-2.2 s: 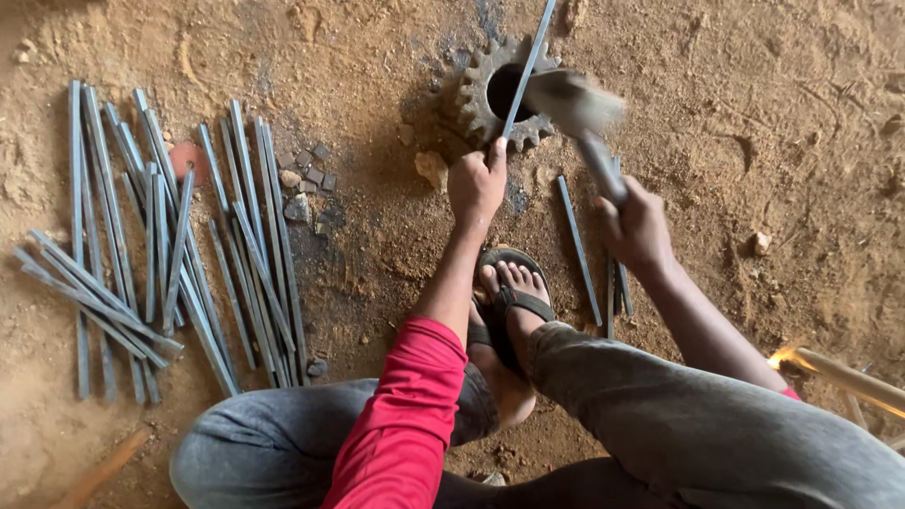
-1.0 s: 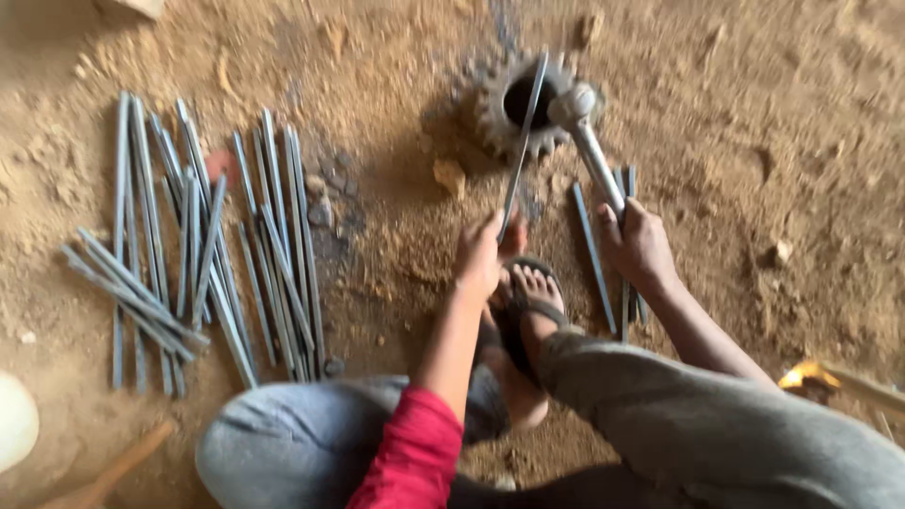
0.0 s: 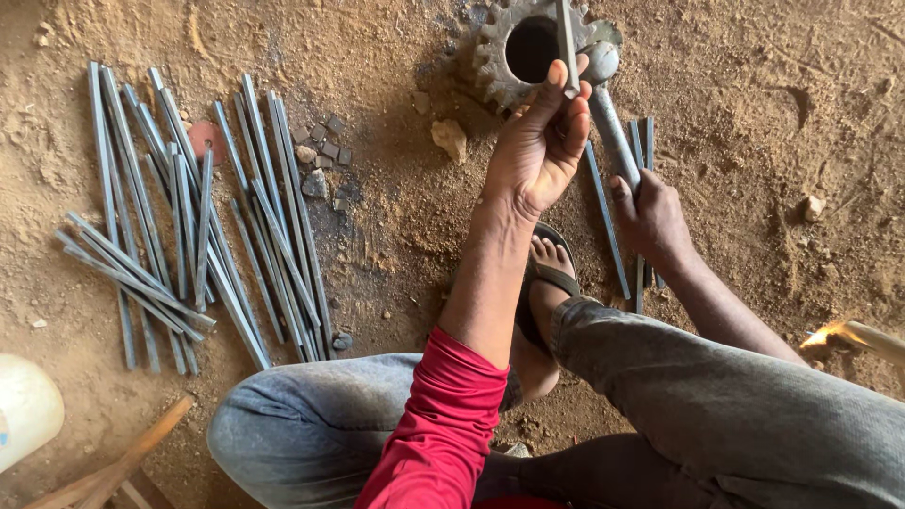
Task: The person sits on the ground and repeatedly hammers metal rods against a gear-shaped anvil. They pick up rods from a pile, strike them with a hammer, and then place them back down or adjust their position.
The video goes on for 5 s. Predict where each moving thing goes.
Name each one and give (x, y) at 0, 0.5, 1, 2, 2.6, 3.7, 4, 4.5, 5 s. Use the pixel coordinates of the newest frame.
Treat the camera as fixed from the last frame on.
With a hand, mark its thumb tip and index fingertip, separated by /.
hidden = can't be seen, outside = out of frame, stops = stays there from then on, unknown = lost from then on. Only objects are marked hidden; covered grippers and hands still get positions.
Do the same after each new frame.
metal-handled hammer: (607, 117) (624, 88) (592, 93) (602, 118) (605, 115) (635, 92) (613, 85) (609, 111) (608, 113)
square steel rod: (566, 38) (550, 40) (550, 29) (524, 12) (546, 58) (534, 55) (533, 54) (540, 74) (547, 45)
left hand: (550, 74)/(578, 65) (527, 105)/(526, 127) (527, 100)/(517, 139) (531, 77)/(550, 85) (531, 77)/(552, 64) (516, 118)/(535, 136) (516, 112)/(532, 132) (534, 132)/(552, 121) (533, 84)/(556, 67)
right hand: (617, 180)/(625, 198) (645, 171)/(640, 188) (624, 158)/(636, 174) (617, 183)/(624, 202) (616, 185)/(624, 202) (644, 167)/(641, 186) (628, 137)/(635, 148) (623, 176)/(633, 194) (620, 177)/(629, 193)

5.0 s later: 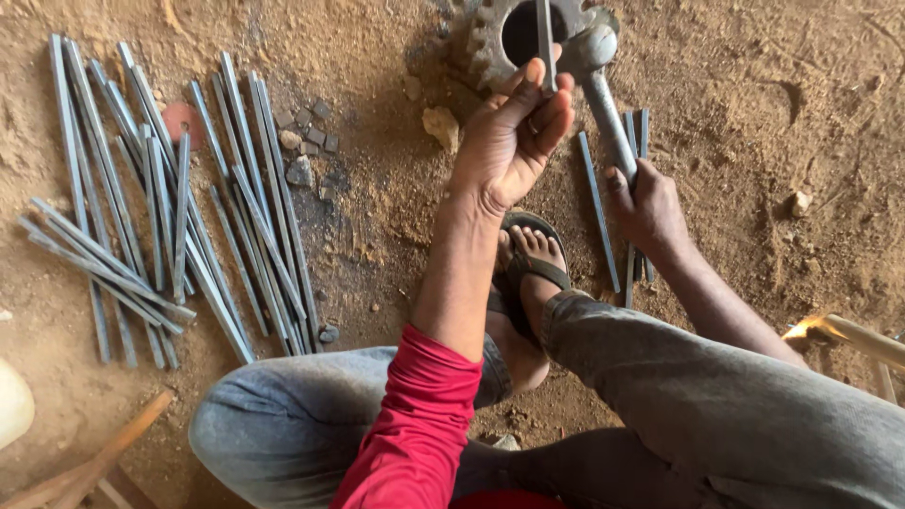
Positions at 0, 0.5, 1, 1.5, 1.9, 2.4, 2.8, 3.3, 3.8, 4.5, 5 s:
metal-handled hammer: (602, 105) (604, 106) (603, 108) (628, 95) (627, 96) (627, 93) (628, 95) (620, 94) (727, 93) (641, 96) (598, 90)
square steel rod: (544, 31) (549, 37) (546, 39) (567, 161) (625, 216) stops
square steel rod: (269, 242) (269, 242) (269, 242) (269, 242) (269, 242) (263, 235) (383, 169) (521, 166) (512, 175) (501, 164) (491, 168)
left hand: (530, 73)/(554, 55) (526, 56)/(559, 51) (523, 58)/(561, 46) (578, 260)/(573, 260) (469, 195)/(468, 193) (275, 244)/(257, 246) (380, 172)/(388, 168) (538, 172)/(521, 130) (509, 189)/(524, 180) (490, 176)/(503, 191) (482, 172)/(496, 190)
right hand: (613, 170)/(621, 186) (614, 171)/(622, 187) (614, 171)/(621, 186) (643, 155)/(644, 182) (637, 155)/(656, 186) (635, 159)/(651, 182) (636, 162)/(654, 194) (633, 167)/(646, 182) (683, 192)/(669, 200) (637, 153)/(644, 163) (623, 148)/(631, 162)

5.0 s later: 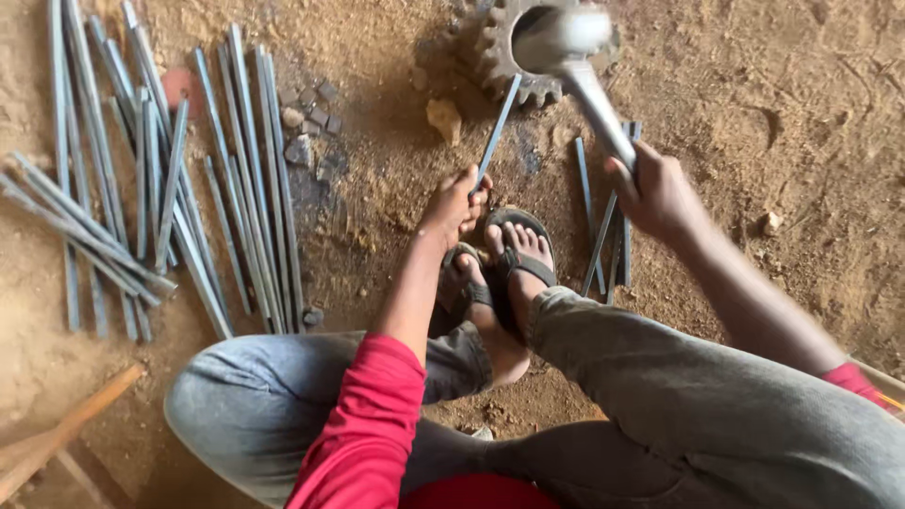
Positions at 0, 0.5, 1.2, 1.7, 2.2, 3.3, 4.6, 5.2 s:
metal-handled hammer: (591, 96) (599, 70) (649, 56) (633, 67) (623, 81) (621, 78) (598, 121) (602, 152)
square steel rod: (484, 164) (481, 146) (481, 145) (477, 151) (474, 156) (476, 156) (545, 54) (539, 74)
left hand: (475, 167)/(487, 186) (472, 136)/(486, 161) (468, 140)/(479, 170) (470, 146)/(479, 171) (468, 148)/(480, 168) (475, 142)/(473, 180) (535, 95)/(542, 115) (550, 95)/(568, 95)
right hand: (610, 151)/(616, 167) (631, 130)/(637, 157) (650, 106)/(644, 130) (648, 152)/(645, 160) (633, 155)/(622, 164) (637, 166)/(629, 176) (607, 189)/(608, 214) (599, 196)/(609, 219)

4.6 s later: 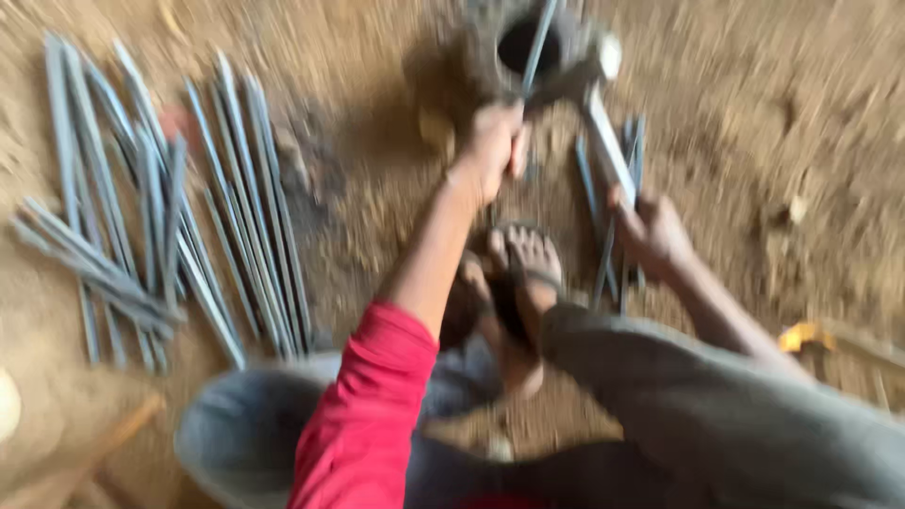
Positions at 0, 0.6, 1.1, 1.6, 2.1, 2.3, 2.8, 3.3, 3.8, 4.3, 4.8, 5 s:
metal-handled hammer: (598, 120) (605, 153) (604, 141) (604, 97) (594, 122) (596, 119) (602, 134) (601, 129) (662, 92) (663, 54) (658, 26) (595, 31)
square steel rod: (536, 57) (531, 77) (526, 94) (528, 77) (532, 67) (541, 66) (543, 95) (539, 109) (519, 108) (515, 107) (510, 97) (508, 110)
left hand: (529, 99)/(538, 119) (541, 101)/(559, 100) (519, 118)/(527, 123) (519, 95)/(507, 134) (514, 107)/(534, 118) (532, 97)/(557, 102) (527, 93)/(550, 83) (525, 109)/(547, 111) (507, 146)/(523, 171) (500, 156)/(515, 173) (491, 180)/(503, 196) (491, 177)/(504, 194)
right hand: (611, 192)/(615, 216) (604, 199)/(617, 221) (611, 213)/(625, 226) (621, 162)/(633, 162) (604, 191)/(613, 198) (602, 188)/(611, 195) (604, 190)/(612, 200) (606, 192)/(616, 202) (650, 168)/(657, 180) (653, 123)/(663, 136) (650, 107)/(659, 119) (634, 85)/(649, 102)

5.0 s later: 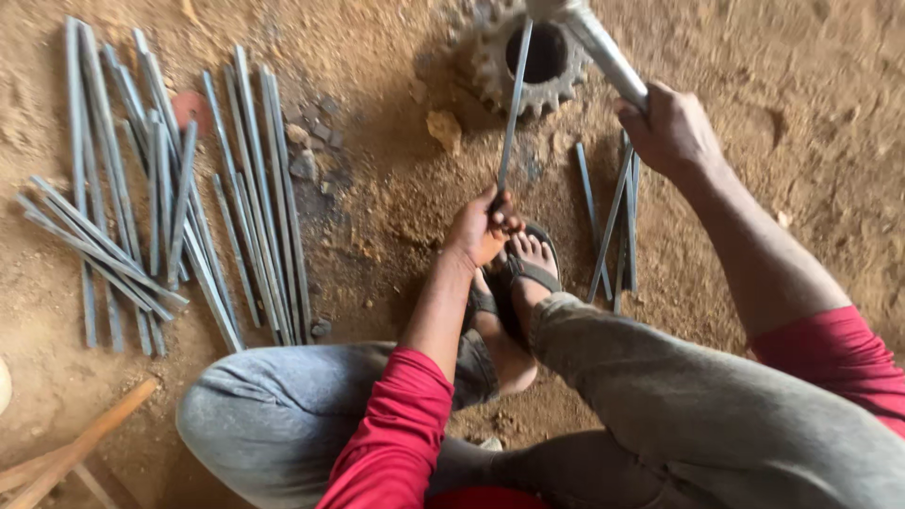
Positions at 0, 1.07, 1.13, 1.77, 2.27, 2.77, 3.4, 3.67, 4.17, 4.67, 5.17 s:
metal-handled hammer: (597, 45) (589, 28) (603, 23) (600, 118) (604, 135) (606, 111) (605, 85) (614, 111) (597, 109) stops
square steel rod: (512, 116) (509, 108) (508, 101) (555, 85) (535, 86) (522, 87) (529, 59) (535, 38) outside (522, 198) (499, 109)
left hand: (493, 179)/(505, 196) (487, 166)/(495, 195) (486, 166)/(496, 193) (541, 91)/(562, 83) (536, 97)/(544, 105) (521, 113)/(519, 133) (534, 77)/(505, 109) (528, 99)/(531, 108) (519, 90)/(527, 64) (515, 220)/(541, 190) (481, 145)/(492, 151)
right hand: (633, 97)/(646, 114) (619, 82)/(628, 111) (624, 81)/(627, 106) (610, 171)/(616, 193) (608, 174)/(616, 194) (618, 171)/(620, 191) (625, 141)/(631, 153) (617, 181)/(615, 172) (605, 176)/(610, 184) stops

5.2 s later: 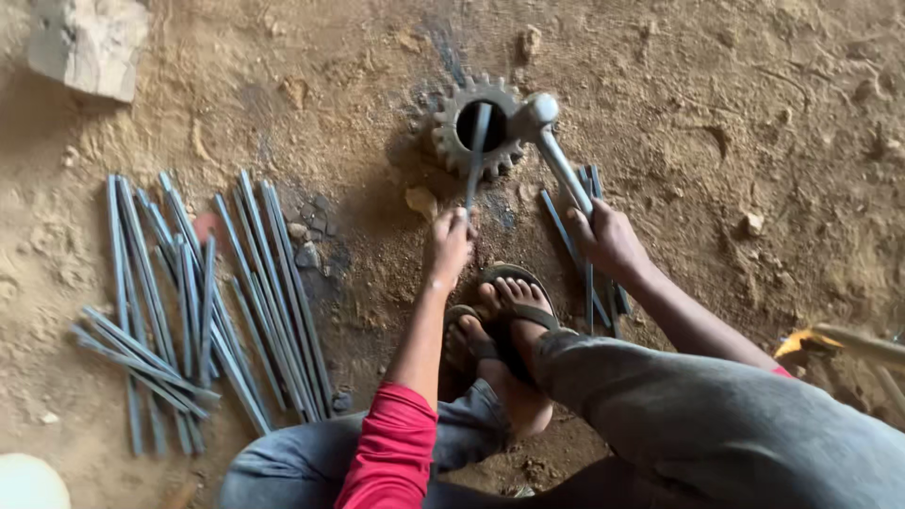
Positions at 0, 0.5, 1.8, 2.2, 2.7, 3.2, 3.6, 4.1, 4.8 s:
metal-handled hammer: (557, 161) (601, 112) (563, 104) (558, 167) (558, 181) (563, 185) (576, 149) (609, 107) (534, 94)
square steel rod: (474, 177) (484, 168) (475, 153) (480, 150) (485, 168) (490, 185) (483, 146) (483, 159) (480, 163)
left hand: (465, 210)/(476, 213) (478, 198)/(494, 208) (463, 187)/(478, 209) (475, 164)/(489, 147) (481, 166)/(488, 166) (481, 176)/(489, 183) (482, 180)/(487, 207) (485, 215)/(491, 240) (485, 225)/(489, 250)
right hand: (577, 212)/(583, 219) (611, 190)/(612, 207) (590, 160)/(600, 179) (582, 222)/(593, 226) (577, 225)/(597, 234) (580, 226)/(593, 234) (588, 213)/(598, 221) (607, 178)/(613, 184) (565, 147)/(577, 160)

